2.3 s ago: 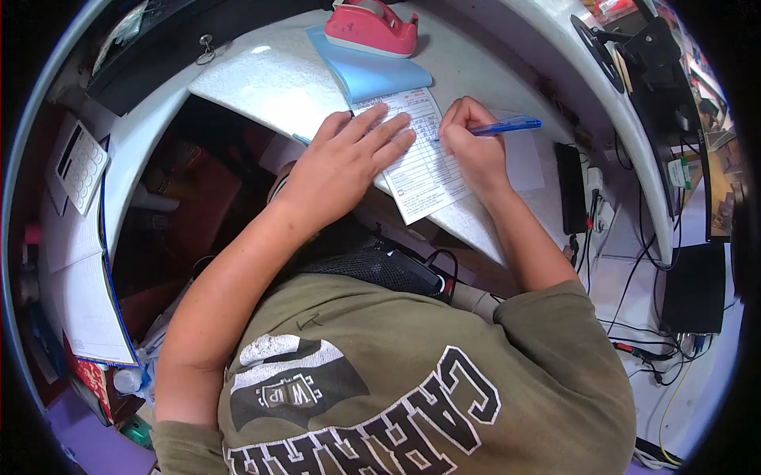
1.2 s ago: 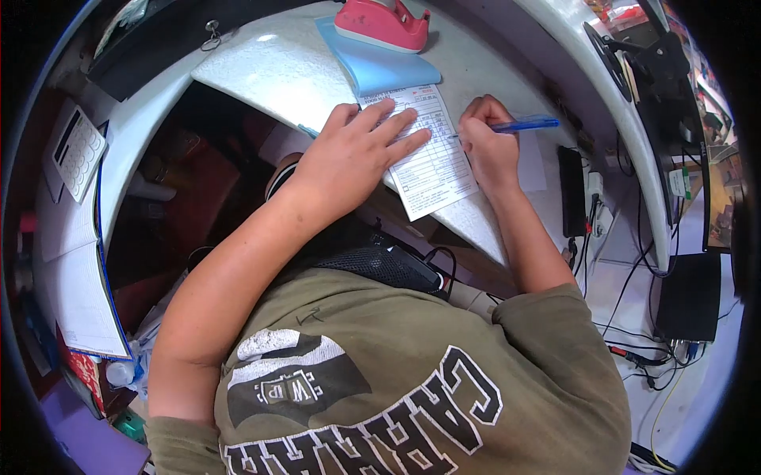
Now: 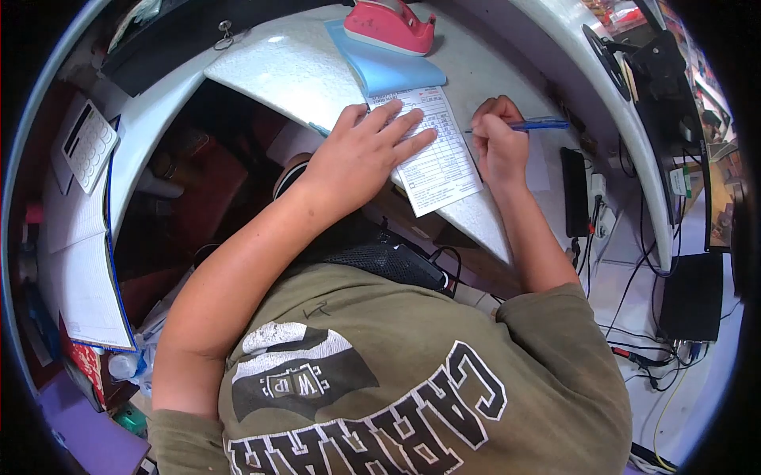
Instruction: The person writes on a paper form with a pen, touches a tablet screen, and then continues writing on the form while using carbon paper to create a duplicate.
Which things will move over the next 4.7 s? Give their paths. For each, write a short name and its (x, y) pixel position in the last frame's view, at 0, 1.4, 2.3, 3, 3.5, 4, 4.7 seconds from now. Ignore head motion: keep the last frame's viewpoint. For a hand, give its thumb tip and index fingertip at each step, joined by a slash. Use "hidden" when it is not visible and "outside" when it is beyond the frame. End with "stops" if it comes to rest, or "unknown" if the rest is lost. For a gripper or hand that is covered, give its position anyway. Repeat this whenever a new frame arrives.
blue ballpoint pen: (523, 126) (515, 122) (512, 122) (515, 123) (530, 140) (521, 148) (517, 149)
receipt pad with blue cover: (422, 131) (417, 116) (413, 111) stops
left hand: (380, 154)/(433, 128) (380, 177)/(431, 118) (374, 176)/(420, 114) (387, 198)/(440, 151) (408, 201)/(448, 172) (418, 197)/(453, 171) (415, 193)/(453, 170)
right hand: (477, 121)/(489, 126) (472, 125)/(481, 122) (468, 124)/(478, 122) (469, 116)/(478, 114) (483, 141)/(491, 132) (472, 146)/(483, 152) (471, 146)/(478, 153)

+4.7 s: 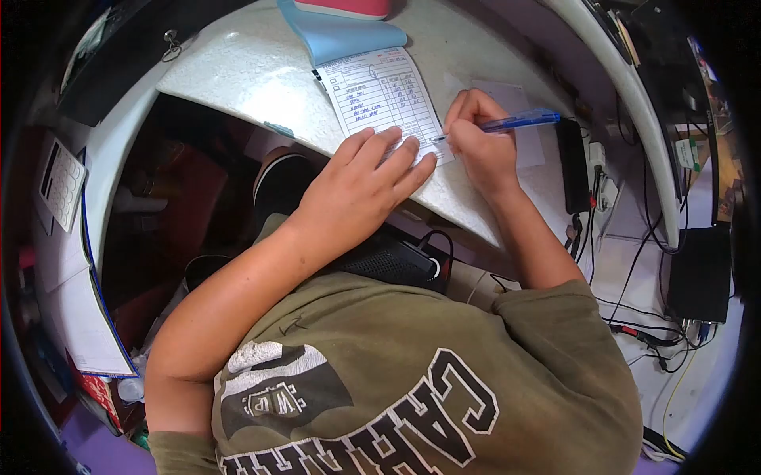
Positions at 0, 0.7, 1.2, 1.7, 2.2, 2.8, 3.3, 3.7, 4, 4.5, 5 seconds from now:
blue ballpoint pen: (504, 123) (504, 123) (503, 122) (500, 123) (501, 121) (502, 121) (502, 121) (504, 121) (503, 120) (503, 120) (521, 118)
right hand: (449, 124)/(458, 131) (452, 126)/(463, 129) (447, 122)/(456, 130) (446, 121)/(457, 128) (446, 122)/(461, 130) (447, 121)/(460, 130) (447, 118)/(458, 127) (445, 123)/(458, 130) (448, 122)/(462, 131) (448, 120)/(458, 128) (471, 115)/(484, 121)

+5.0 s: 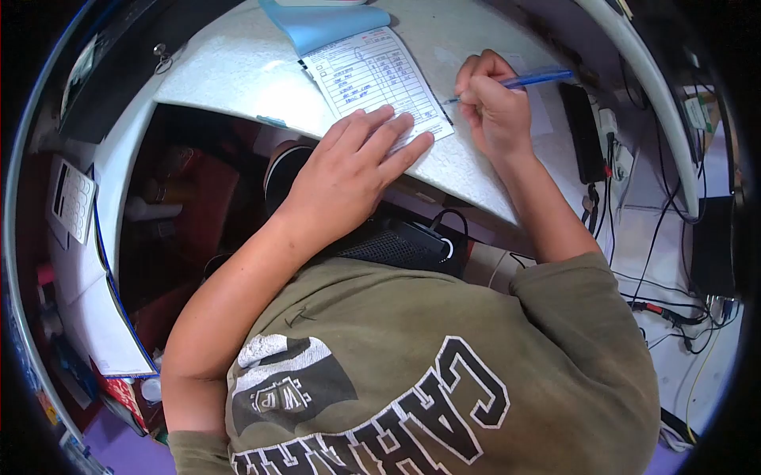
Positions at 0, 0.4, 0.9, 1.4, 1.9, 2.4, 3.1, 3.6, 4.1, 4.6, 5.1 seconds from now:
blue ballpoint pen: (516, 82) (510, 113) (504, 109) (503, 109) (516, 119) (459, 147) (485, 138) (497, 64) outside (486, 3) (414, 177)
receipt pad with blue cover: (369, 74) (365, 74) (363, 76) (363, 74) (359, 75) (368, 80) (354, 66) (350, 54) (369, 56) (345, 37) (338, 46)
left hand: (382, 167)/(429, 137) (380, 176)/(429, 143) (379, 177)/(428, 143) (377, 179)/(429, 143) (373, 197)/(423, 152) (340, 60)/(357, 31) (315, 33)/(330, 20) (334, 75)/(335, 32) (317, 73)/(334, 48) (315, 42)/outside (299, 32)/outside
right hand: (463, 84)/(477, 89) (452, 118)/(466, 120) (446, 120)/(460, 122) (445, 114)/(458, 119) (455, 95)/(450, 83) (420, 168)/(411, 116) (428, 108)/(424, 97) (419, 53)/(428, 53) outside (442, 4)/outside (387, 188)/(364, 127)

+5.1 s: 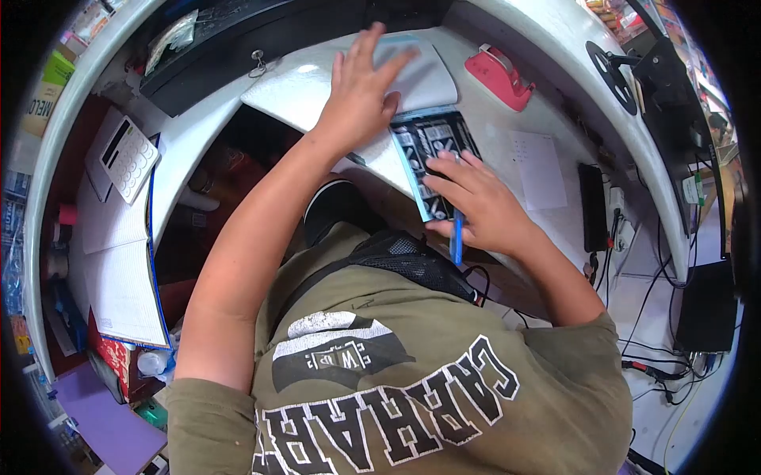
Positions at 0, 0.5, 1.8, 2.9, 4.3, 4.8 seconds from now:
blue ballpoint pen: (458, 228) (528, 244) (495, 194) (456, 221) (500, 234) (443, 195)
receipt pad with blue cover: (422, 112) (432, 138) (405, 124) (406, 130) (419, 135) (405, 103)
black carbon paper sheet: (435, 157) (506, 190) (513, 232) (513, 232) (506, 176) (415, 155)
left hand: (389, 87)/(410, 44) (398, 113)/(415, 101) (380, 105)/(390, 93) (377, 74)/(332, 15) (380, 102)/(367, 97) (380, 101)/(366, 96)
right hand: (434, 233)/(428, 181) (508, 226)/(529, 205) (442, 176)/(445, 169) (435, 209)/(431, 188) (495, 204)/(503, 197) (413, 175)/(419, 149)

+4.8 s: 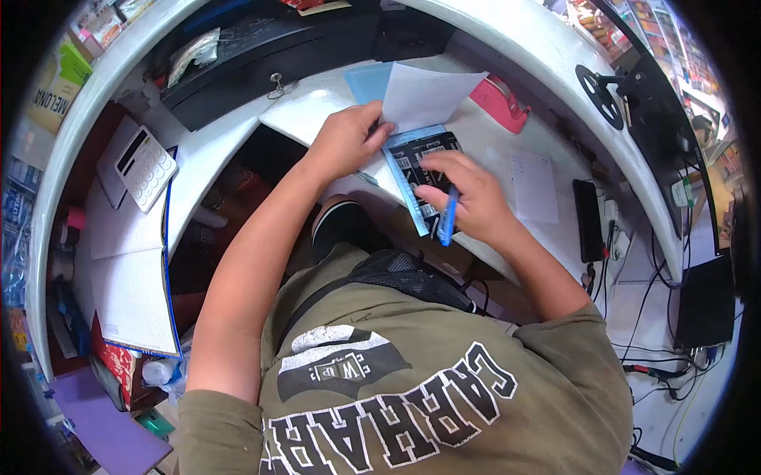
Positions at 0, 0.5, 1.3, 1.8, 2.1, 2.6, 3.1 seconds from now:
blue ballpoint pen: (449, 211) (447, 212) (511, 175) (483, 111) stops
receipt pad with blue cover: (414, 128) (413, 126) (423, 156) (430, 167) stops
black carbon paper sheet: (426, 176) (422, 175) (450, 206) hidden hidden hidden hidden
left hand: (391, 127)/(378, 122) (394, 126)/(378, 124) (401, 149)/(404, 137) (424, 153)/(419, 135) stops
right hand: (423, 194)/(428, 170) (421, 207)/(425, 173) (478, 146)/(481, 129) (440, 122)/(449, 122) (433, 124)/(442, 127) stops

